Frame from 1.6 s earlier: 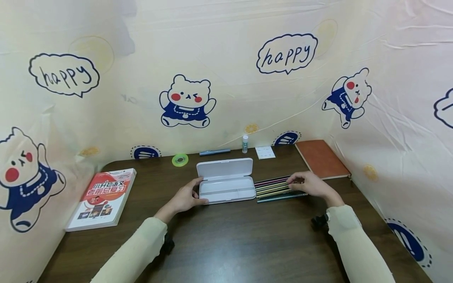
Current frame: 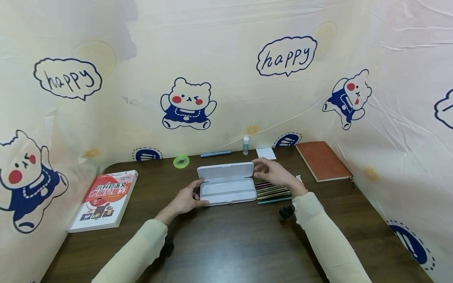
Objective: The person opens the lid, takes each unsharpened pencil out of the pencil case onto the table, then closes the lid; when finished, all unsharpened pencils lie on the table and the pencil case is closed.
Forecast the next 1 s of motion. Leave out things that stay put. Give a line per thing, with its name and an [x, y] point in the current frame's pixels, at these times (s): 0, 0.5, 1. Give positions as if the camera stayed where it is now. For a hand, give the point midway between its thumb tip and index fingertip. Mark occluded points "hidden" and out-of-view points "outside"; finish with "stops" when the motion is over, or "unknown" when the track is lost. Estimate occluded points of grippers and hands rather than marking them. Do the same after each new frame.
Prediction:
right hand: [245, 169] [247, 173] [246, 188]

